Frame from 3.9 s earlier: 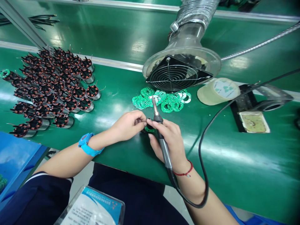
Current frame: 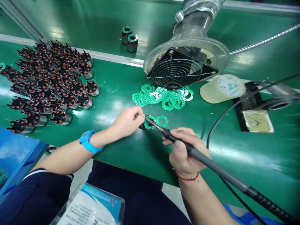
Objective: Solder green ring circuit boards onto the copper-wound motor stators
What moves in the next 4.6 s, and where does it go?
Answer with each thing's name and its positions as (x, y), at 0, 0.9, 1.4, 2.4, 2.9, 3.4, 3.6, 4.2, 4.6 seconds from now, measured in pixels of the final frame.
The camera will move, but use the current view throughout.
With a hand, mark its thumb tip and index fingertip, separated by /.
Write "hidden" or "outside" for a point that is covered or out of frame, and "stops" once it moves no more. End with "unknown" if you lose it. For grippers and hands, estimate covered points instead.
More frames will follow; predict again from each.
soldering iron: hidden (167, 133) (166, 134) (227, 126) (236, 119) (257, 127) (255, 133) (202, 142) (169, 125)
stator with green ring board: (148, 124) (148, 123) (149, 123) (147, 118) (126, 30) (75, 20) stops
copper-wound motor stator: (85, 102) (85, 102) (85, 102) (85, 102) (85, 102) (85, 102) (83, 104) (129, 125) (141, 126)
left hand: (141, 116)/(139, 121) (147, 133)/(150, 116) (148, 131)/(157, 117) (143, 124)/(146, 110) (126, 47)/(121, 40) unknown

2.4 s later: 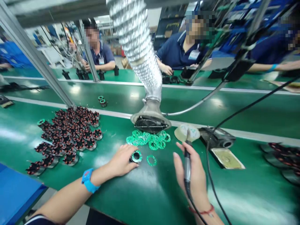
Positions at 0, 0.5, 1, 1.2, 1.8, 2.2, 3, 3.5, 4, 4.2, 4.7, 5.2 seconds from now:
soldering iron: (187, 162) (199, 158) (209, 163) (207, 168) (177, 177) (157, 164) (190, 194) (190, 194) (192, 198) (185, 194) (168, 178) (156, 178)
stator with green ring board: (136, 157) (120, 107) (98, 108) (98, 108) (98, 108) (98, 108) (98, 108) (98, 108) (98, 108) (98, 108) (98, 108) hidden
copper-wound motor stator: (91, 144) (91, 144) (91, 144) (91, 145) (124, 164) (136, 166) (140, 157) (141, 156) (142, 156) (141, 156) (140, 162) (142, 167)
green ring circuit board: (151, 160) (151, 160) (151, 160) (151, 160) (151, 160) (151, 160) (150, 161) (150, 161) (150, 161) (150, 161) (151, 158) (148, 171)
left hand: (136, 163)/(137, 151) (122, 109)/(119, 105) unknown
right hand: (174, 153)/(178, 143) (189, 149)/(189, 141) (195, 150)/(193, 145) (192, 151)/(194, 142) (164, 165)/(161, 156) (151, 165)/(150, 154) (167, 177)/(165, 171) (168, 179)/(164, 175) (169, 180)/(166, 174) (166, 178)/(167, 168) (154, 163)/(158, 154) (142, 174)/(151, 158)

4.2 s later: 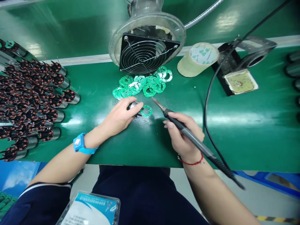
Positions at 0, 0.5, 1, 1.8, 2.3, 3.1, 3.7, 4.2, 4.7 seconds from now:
soldering iron: (190, 136) (170, 124) (154, 128) (149, 120) (158, 126) (162, 128) (142, 122) (145, 132) (175, 134)
copper-wound motor stator: (135, 109) (132, 117) (134, 121) (136, 117) (141, 120) (139, 121) (128, 118) stops
green ring circuit board: (146, 111) (146, 108) (144, 123) (140, 113) (143, 118) (141, 117) (132, 115) (130, 115) (133, 115)
left hand: (132, 113)/(143, 106) (136, 124)/(134, 104) (131, 114)/(131, 118) (135, 121)/(137, 112) (146, 123)/(147, 113) (142, 126)/(145, 107) (127, 116)/(127, 117) (124, 112)/(123, 114) (123, 112)/(121, 114)
right hand: (166, 124)/(168, 114) (151, 112)/(156, 100) (138, 128)/(147, 108) (138, 119)/(136, 105) (149, 122)/(147, 108) (147, 124)/(154, 108) (128, 122)/(131, 105) (136, 121)/(130, 112) (151, 126)/(148, 120)

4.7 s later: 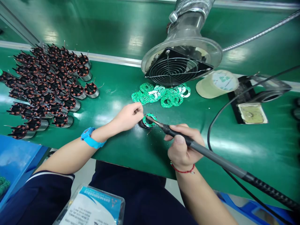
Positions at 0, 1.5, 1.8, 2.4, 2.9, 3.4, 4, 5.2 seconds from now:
soldering iron: (199, 148) (167, 129) (162, 132) (174, 138) (199, 151) (171, 134) (165, 131) (177, 139)
left hand: (140, 115)/(139, 117) (142, 121)/(142, 120) (146, 118)/(144, 119) (140, 116)/(141, 118) (139, 116)/(140, 117) (139, 115)/(140, 117) (140, 118)/(141, 120) (143, 111)/(139, 114)
right hand: (173, 135)/(170, 128) (150, 126)/(158, 109) (146, 128)/(152, 112) (158, 127)/(162, 113) (172, 138)/(170, 131) (157, 127)/(160, 110) (149, 127)/(158, 109) (161, 130)/(166, 115)

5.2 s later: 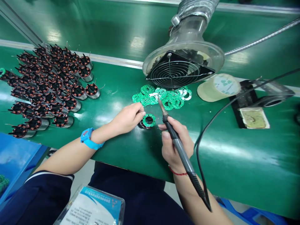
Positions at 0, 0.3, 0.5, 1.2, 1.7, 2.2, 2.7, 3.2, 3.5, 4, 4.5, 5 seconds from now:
soldering iron: (177, 142) (194, 152) (194, 151) (190, 160) (166, 133) (166, 135) (164, 129) (192, 133) (211, 111) (225, 114) (221, 128) (193, 122)
copper-wound motor stator: (147, 122) (147, 123) (147, 122) (147, 122) (146, 121) (147, 122) (149, 120) (157, 123) (143, 79) (129, 35) (97, 41) (97, 41)
green ring circuit board: (149, 121) (149, 120) (149, 120) (150, 120) (148, 119) (147, 120) (156, 121) (169, 124) (136, 79) (117, 60) (92, 33) (92, 33)
copper-wound motor stator: (93, 91) (93, 91) (93, 91) (93, 91) (93, 91) (93, 91) (93, 91) (93, 91) (93, 91) (93, 91) (93, 91) (97, 99)
left hand: (143, 113)/(140, 116) (142, 111)/(139, 115) (142, 112)/(139, 115) (143, 112)/(140, 115) (141, 111)/(141, 113) (148, 128)/(154, 114) (146, 126)/(149, 112) (148, 129)/(156, 112) (132, 93)/(128, 77) (132, 43)/(126, 38) (84, 86)/(84, 86) (102, 104)/(99, 101)
right hand: (161, 133)/(167, 118) (171, 138)/(170, 126) (170, 137)/(167, 128) (167, 140)/(170, 129) (150, 126)/(158, 112) (152, 126)/(158, 115) (148, 124)/(155, 112) (176, 120)/(183, 107) (207, 104)/(208, 94) (219, 105)/(218, 96) (212, 113)/(205, 103) (181, 117)/(187, 109)

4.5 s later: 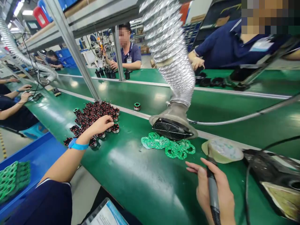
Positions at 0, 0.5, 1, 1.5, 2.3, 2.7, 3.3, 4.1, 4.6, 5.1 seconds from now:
soldering iron: (212, 187) (190, 176) (174, 171) (176, 186) (203, 219) (201, 214) (197, 212) (194, 213) stops
copper-wound motor stator: (115, 128) (118, 134) (134, 158) (141, 165) (142, 153) (148, 160) stops
green ring circuit board: hidden hidden (167, 161) (159, 159) stops
left hand: (113, 124)/(113, 124) (119, 138)/(119, 135) (131, 165)/(133, 150) (137, 168)/(147, 165) (143, 159)/(147, 148) (148, 168)/(153, 158) stops
right hand: (198, 168)/(198, 160) (179, 167)/(185, 161) (168, 166)/(169, 156) (170, 176)/(168, 164) (179, 191)/(176, 186) (175, 187)/(174, 181) (174, 187)/(172, 181) (172, 187)/(170, 183) (172, 188)/(171, 182) (174, 189)/(175, 180)

